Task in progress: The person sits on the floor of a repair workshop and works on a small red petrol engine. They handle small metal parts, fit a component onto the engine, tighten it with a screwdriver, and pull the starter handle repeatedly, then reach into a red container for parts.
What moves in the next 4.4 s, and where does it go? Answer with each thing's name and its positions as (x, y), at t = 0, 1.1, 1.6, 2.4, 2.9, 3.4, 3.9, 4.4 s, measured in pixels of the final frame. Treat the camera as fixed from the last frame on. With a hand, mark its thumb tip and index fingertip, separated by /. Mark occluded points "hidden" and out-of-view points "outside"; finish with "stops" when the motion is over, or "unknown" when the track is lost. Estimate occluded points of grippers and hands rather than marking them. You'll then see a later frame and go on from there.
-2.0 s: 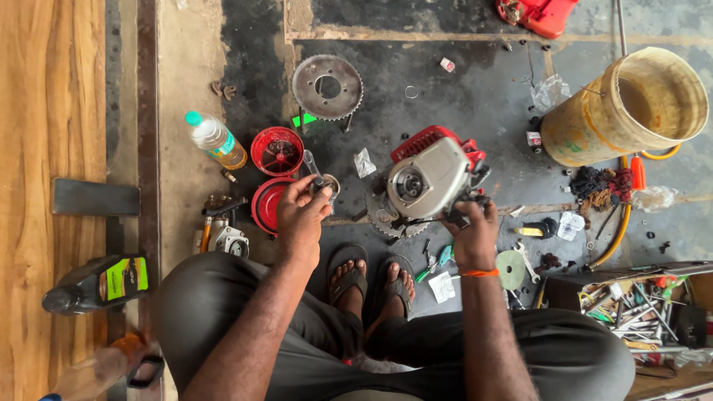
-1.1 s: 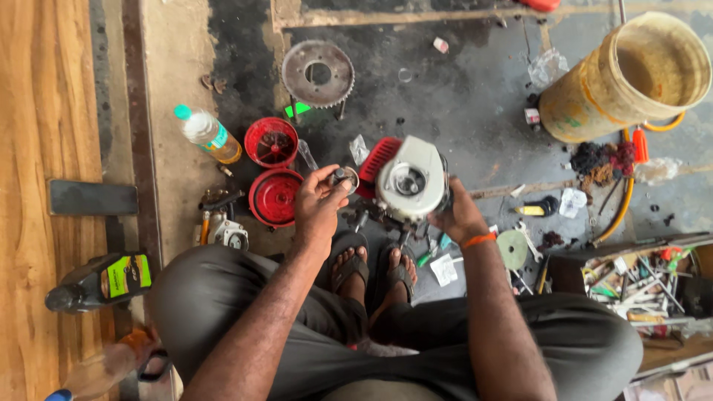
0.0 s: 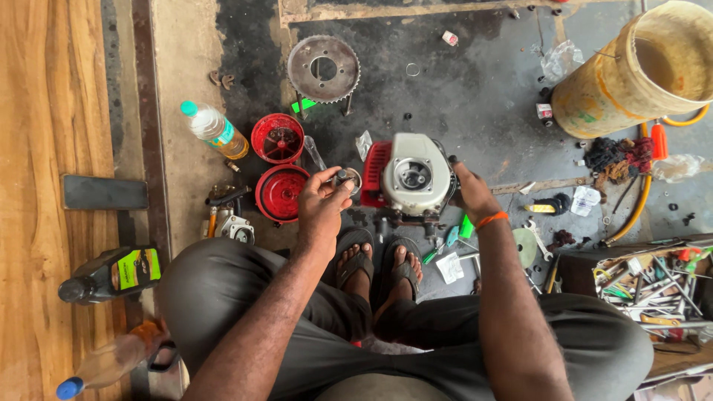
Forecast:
round metal starter pawl cup: (348, 180) (386, 185) (422, 144) (422, 180) stops
left hand: (349, 184)/(341, 170) (386, 190)/(381, 173) (413, 141)/(413, 136) (414, 171)/(409, 171) (409, 175)/(402, 174) (411, 175)/(400, 179) (413, 173)/(399, 177) (413, 168)/(397, 169)
right hand: (451, 151)/(432, 165) (468, 257)/(452, 256) (437, 151)/(433, 150) (427, 187)/(433, 183) (424, 186)/(428, 182) (430, 179)/(431, 172) (430, 175)/(432, 169) (427, 173)/(426, 168)

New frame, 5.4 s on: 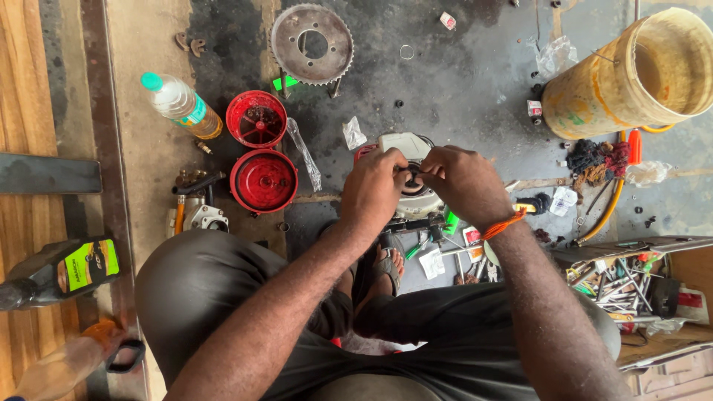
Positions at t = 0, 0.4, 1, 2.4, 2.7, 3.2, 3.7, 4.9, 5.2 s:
left hand: (407, 174)/(400, 166) (405, 178)/(405, 169) (402, 178)/(409, 162) (403, 176)/(414, 160) (406, 177)/(411, 158) (404, 179)/(404, 169) (404, 173)/(409, 161) stops

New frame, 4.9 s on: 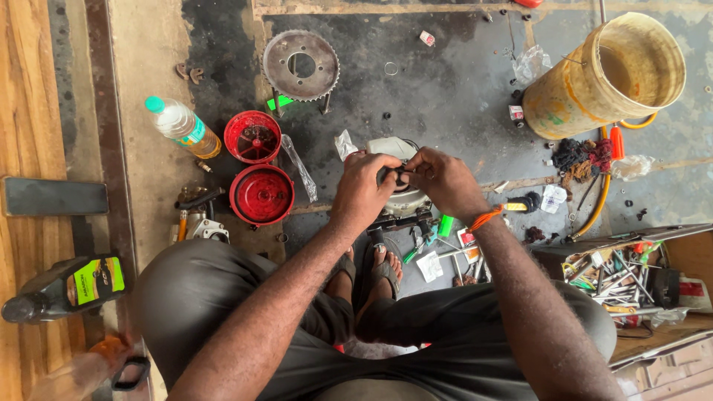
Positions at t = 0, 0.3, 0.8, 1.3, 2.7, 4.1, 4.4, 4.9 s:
round metal starter pawl cup: (399, 178) (398, 178) (397, 178) (398, 176) (402, 172) (405, 171) (387, 182) (403, 205)
left hand: (393, 175)/(396, 165) (390, 175)/(395, 165) (388, 173)/(395, 159) (388, 171)/(384, 166) (395, 167)/(391, 160) (403, 168)/(388, 159) (385, 182)/(380, 169) (404, 203)/(395, 189)
right hand: (402, 178)/(411, 171) (403, 180)/(410, 172) (405, 178)/(414, 170) (410, 178)/(408, 169) (414, 175)/(409, 166) (427, 148)/(421, 152) (430, 163)/(423, 149) (428, 181)/(439, 176)

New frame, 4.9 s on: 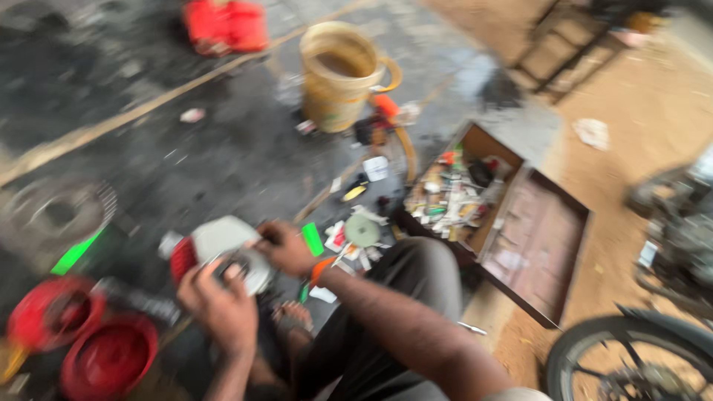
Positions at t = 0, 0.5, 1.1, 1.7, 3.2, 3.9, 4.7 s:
left hand: (234, 267)/(215, 262) (227, 262)/(212, 258) (226, 264)/(215, 256) (225, 262)/(209, 261) (189, 266)/(205, 254) (195, 264)/(207, 252) (197, 262)/(193, 249)
right hand: (235, 237)/(247, 224) (243, 246)/(237, 228) (238, 265)/(244, 254) (237, 268)/(239, 255) (232, 248)/(249, 237) (225, 253)/(230, 241) (229, 253)/(240, 245)

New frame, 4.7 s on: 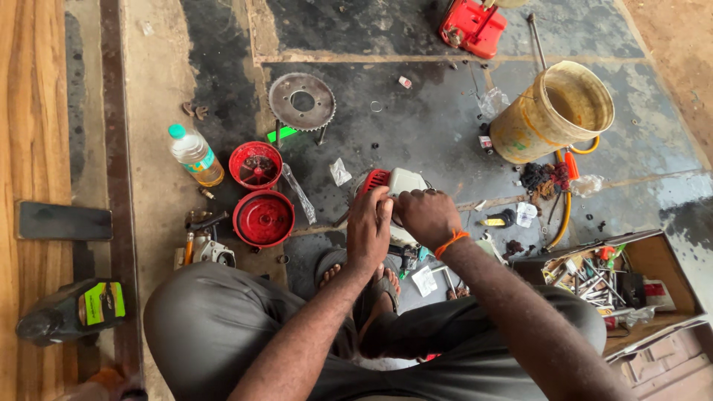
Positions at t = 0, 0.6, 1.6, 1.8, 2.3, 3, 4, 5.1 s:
left hand: (388, 201)/(385, 188) (386, 201)/(384, 188) (401, 216)/(389, 200) (397, 214)/(388, 204) (397, 216)/(388, 205) (399, 217)/(386, 206) (394, 216)/(383, 204) (394, 219)/(389, 208)
right hand: (400, 209)/(408, 208) (389, 210)/(399, 205) (411, 224)/(406, 211) (408, 225)/(407, 213) (406, 226)/(407, 217) (416, 218)/(416, 207) (403, 226)/(410, 219) (402, 227)/(403, 218)

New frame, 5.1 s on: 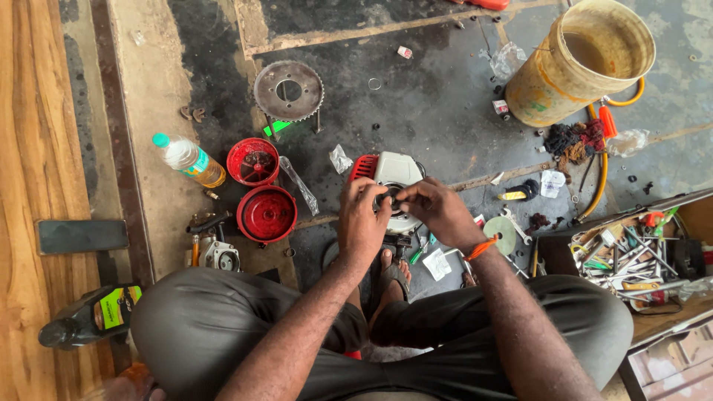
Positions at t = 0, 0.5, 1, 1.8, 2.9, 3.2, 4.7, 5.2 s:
teal T-handle screwdriver: (434, 234) (434, 234) (434, 234) (434, 234) (490, 154) (451, 159) (436, 164) (426, 170)
left hand: (389, 201)/(383, 190) (388, 202)/(382, 189) (392, 201)/(377, 193) (392, 201)/(375, 190) (396, 204)/(384, 189) (410, 210)/(394, 195) (395, 209)/(396, 186) (391, 210)/(393, 190)
right hand: (397, 209)/(397, 199) (399, 205)/(409, 200) (399, 208)/(402, 201) (442, 233)/(448, 225) (467, 174)/(465, 168) (432, 176)/(431, 170) (408, 193)/(406, 170) (406, 190)/(404, 167)

